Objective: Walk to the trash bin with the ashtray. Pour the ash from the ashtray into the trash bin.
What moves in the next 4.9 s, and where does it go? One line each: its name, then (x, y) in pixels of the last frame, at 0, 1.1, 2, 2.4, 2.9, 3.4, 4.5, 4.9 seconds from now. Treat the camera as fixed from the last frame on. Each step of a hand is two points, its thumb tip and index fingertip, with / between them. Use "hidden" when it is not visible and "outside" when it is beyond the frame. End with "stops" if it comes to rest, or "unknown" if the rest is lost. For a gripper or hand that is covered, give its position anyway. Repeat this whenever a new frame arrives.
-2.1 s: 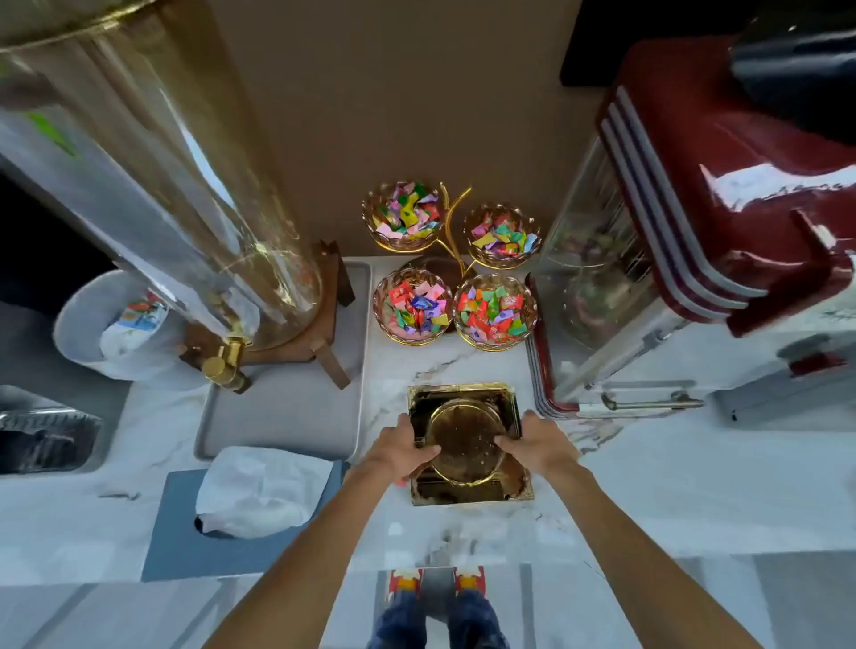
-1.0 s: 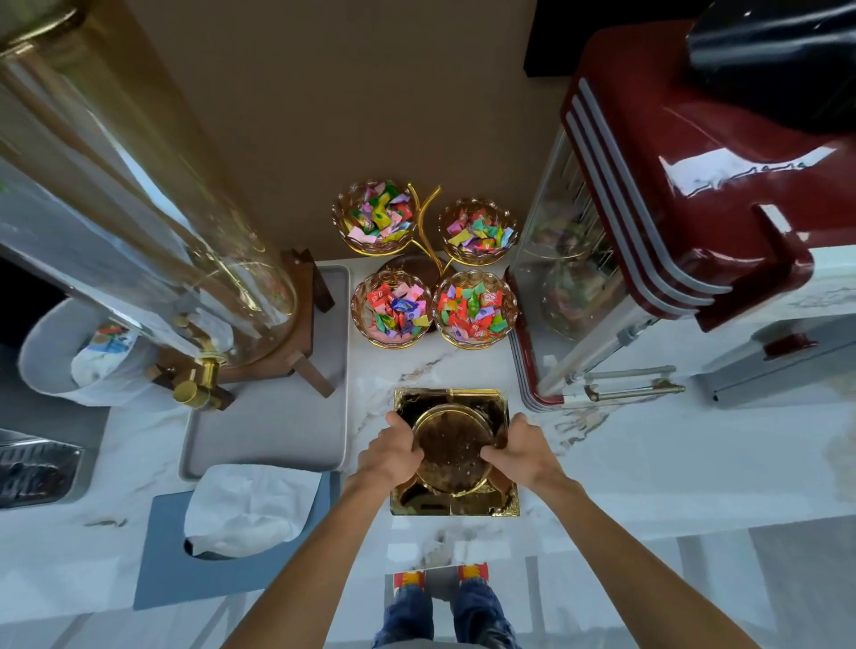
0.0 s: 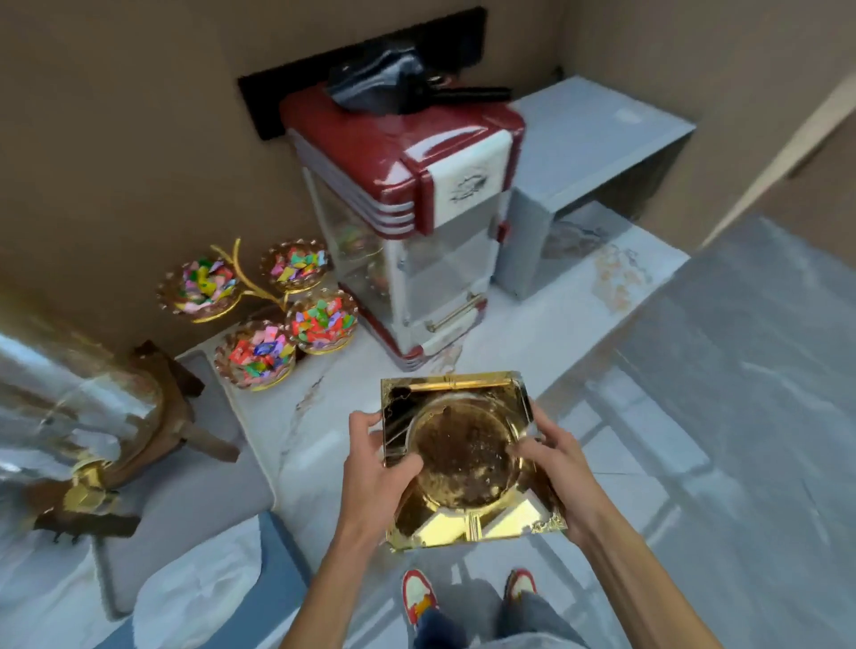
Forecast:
square gold glass ashtray: (464, 455) outside outside outside outside outside outside outside
left hand: (425, 455)/(393, 425) outside outside outside outside outside outside outside
right hand: (510, 456)/(498, 403) outside outside outside outside outside outside outside

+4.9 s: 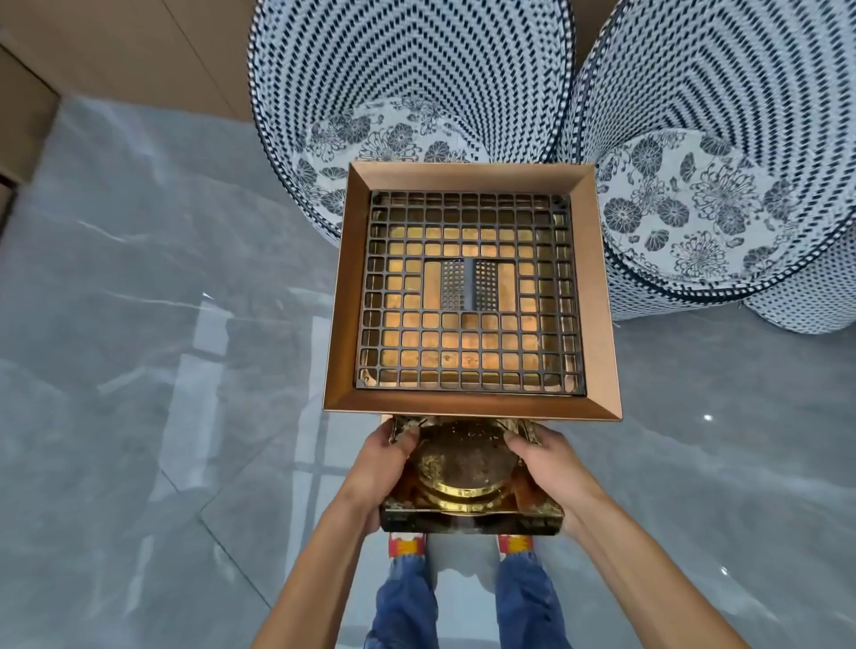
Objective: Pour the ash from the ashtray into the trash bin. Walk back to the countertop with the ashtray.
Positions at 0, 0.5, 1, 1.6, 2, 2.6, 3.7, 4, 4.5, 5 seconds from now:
square gold glass ashtray: (467, 468) (472, 461) (475, 464) (471, 467) (471, 491) (472, 545) hidden hidden hidden hidden
left hand: (416, 432)/(411, 426) (424, 420)/(427, 422) (421, 420)/(423, 424) (413, 426)/(414, 428) (415, 453)/(421, 449) (407, 503)/(384, 463) unknown
right hand: (506, 430)/(510, 425) (514, 423)/(526, 415) (514, 431)/(521, 433) (510, 430)/(511, 432) (512, 459)/(502, 455) (521, 509)/(538, 464) unknown

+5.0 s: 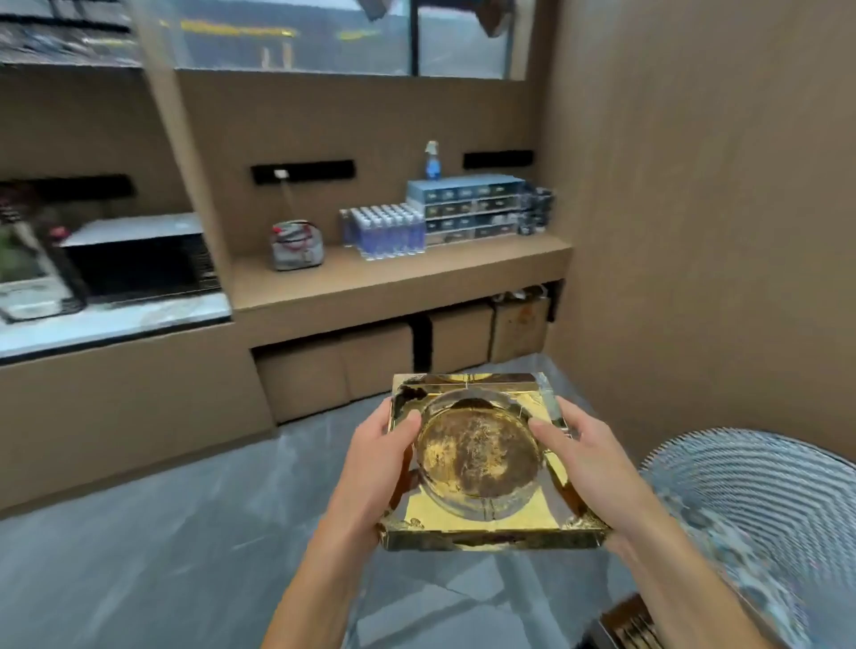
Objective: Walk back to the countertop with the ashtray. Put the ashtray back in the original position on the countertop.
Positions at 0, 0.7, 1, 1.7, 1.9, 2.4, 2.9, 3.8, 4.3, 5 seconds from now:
square gold glass ashtray: (481, 456) (101, 388) (29, 376) outside outside outside outside outside outside outside
left hand: (416, 414)/(432, 401) (20, 370)/(21, 359) outside outside outside outside outside outside outside outside
right hand: (536, 414)/(519, 397) (150, 346)/(125, 335) (66, 331)/(47, 323) outside outside outside outside outside outside outside

